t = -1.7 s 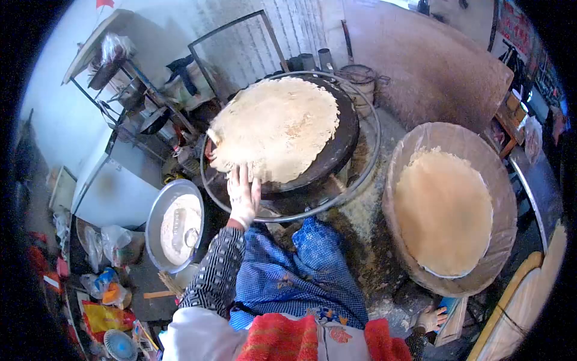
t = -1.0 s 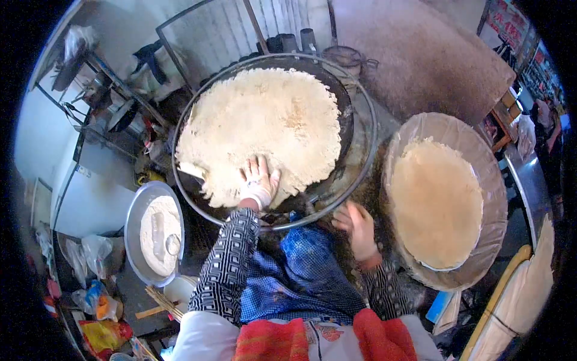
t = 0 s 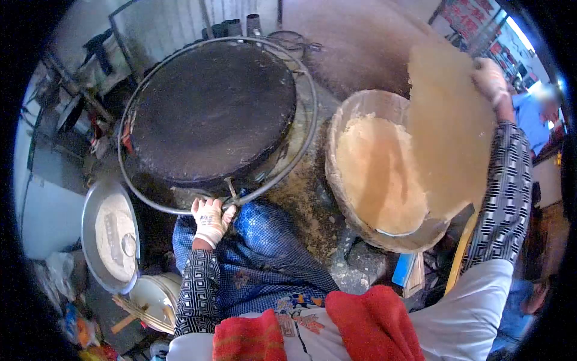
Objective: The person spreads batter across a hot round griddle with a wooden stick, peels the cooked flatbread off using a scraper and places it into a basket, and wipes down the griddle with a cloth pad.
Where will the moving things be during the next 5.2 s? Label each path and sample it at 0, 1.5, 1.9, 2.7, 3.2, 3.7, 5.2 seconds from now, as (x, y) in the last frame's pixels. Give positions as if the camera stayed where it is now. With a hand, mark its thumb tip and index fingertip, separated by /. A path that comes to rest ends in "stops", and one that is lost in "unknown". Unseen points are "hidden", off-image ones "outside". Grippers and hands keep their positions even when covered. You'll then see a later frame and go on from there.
large thin flatbread: (451, 131) (386, 178) stops
blue scraper: (403, 269) (403, 269) (406, 259) (217, 195) (175, 183) (155, 179) (334, 119)
left hand: (233, 208)/(220, 203) (206, 214)/(195, 207) (360, 274)/(362, 261) (160, 237)/(158, 230) (123, 173)/(134, 176) (212, 246)/(210, 239) (191, 229)/(179, 227)
right hand: (474, 72)/(475, 68) (352, 237)/(354, 241) (395, 262)/(406, 260) (232, 186)/(222, 186) (179, 172)/(177, 175) (158, 167)/(157, 169) (332, 131)/(338, 133)

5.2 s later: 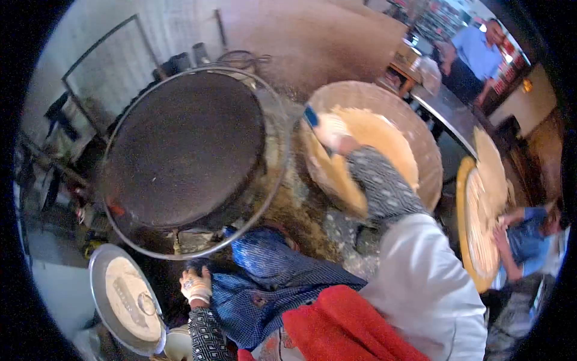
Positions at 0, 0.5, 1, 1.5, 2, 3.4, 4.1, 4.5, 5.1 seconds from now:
blue scraper: (311, 117) (429, 246) (427, 229) stops
dark gray cloth pad: hidden (387, 242) (378, 244) (370, 251) (361, 258) (214, 153) (230, 145) (202, 160) (249, 135)
left hand: (205, 269)/(192, 271) (203, 267)/(189, 263) (196, 311)/(184, 309) (199, 336)/(182, 334) (196, 308)/(187, 305) (201, 296)/(183, 293) (116, 238)/(109, 218) (180, 257)/(178, 264) (208, 297)/(188, 288)
right hand: (313, 129)/(320, 129) (421, 256)/(426, 251) (370, 251)/(374, 245) (389, 242)/(394, 240) (370, 267)/(373, 264) (186, 164)/(192, 143) (213, 155)/(213, 128) (181, 175)/(182, 148) (226, 135)/(239, 113)

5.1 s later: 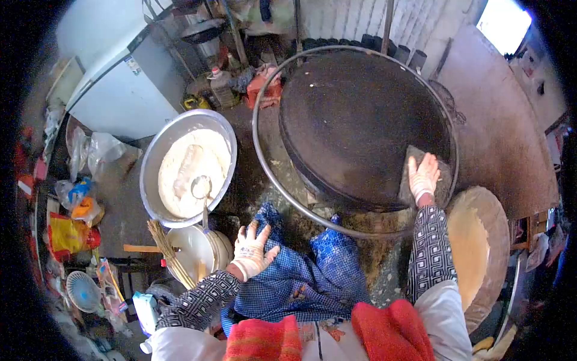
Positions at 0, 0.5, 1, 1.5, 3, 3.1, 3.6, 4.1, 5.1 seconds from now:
round black griddle with metal ring: (362, 126) (362, 126) (362, 126) (362, 126) (362, 126) (362, 135) (378, 139) stops
dark gray cloth pad: (424, 178) (299, 136) (410, 134) (369, 151) (422, 121) (432, 137) (394, 181) (311, 173) hidden
left hand: (277, 250)/(268, 227) (292, 242)/(282, 218) (246, 137)/(257, 118) (340, 256)/(344, 250) (251, 147)/(258, 123) (261, 151)/(264, 139) (384, 275)/(386, 261) (284, 192)/(289, 187) (368, 341)/(371, 321)
right hand: (410, 159)/(430, 154) (261, 142)/(272, 118) (394, 113)/(409, 108) (337, 145)/(353, 126) (410, 101)/(423, 98) (424, 119)/(436, 115) (376, 163)/(396, 150) (277, 162)/(295, 143) (395, 328)/(394, 329)

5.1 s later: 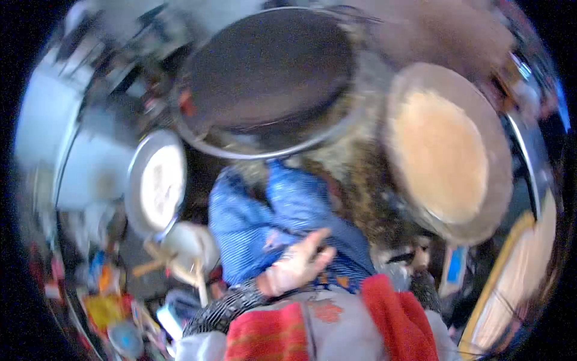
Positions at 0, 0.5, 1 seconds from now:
flat wooden spreading stick: (200, 282) (200, 282) (230, 266)
left hand: (331, 253)/(327, 230) (261, 282)/(260, 260) (188, 297)/(187, 292)
right hand: (419, 247)/(419, 249) (227, 243)/(221, 237) (209, 292)/(200, 279)

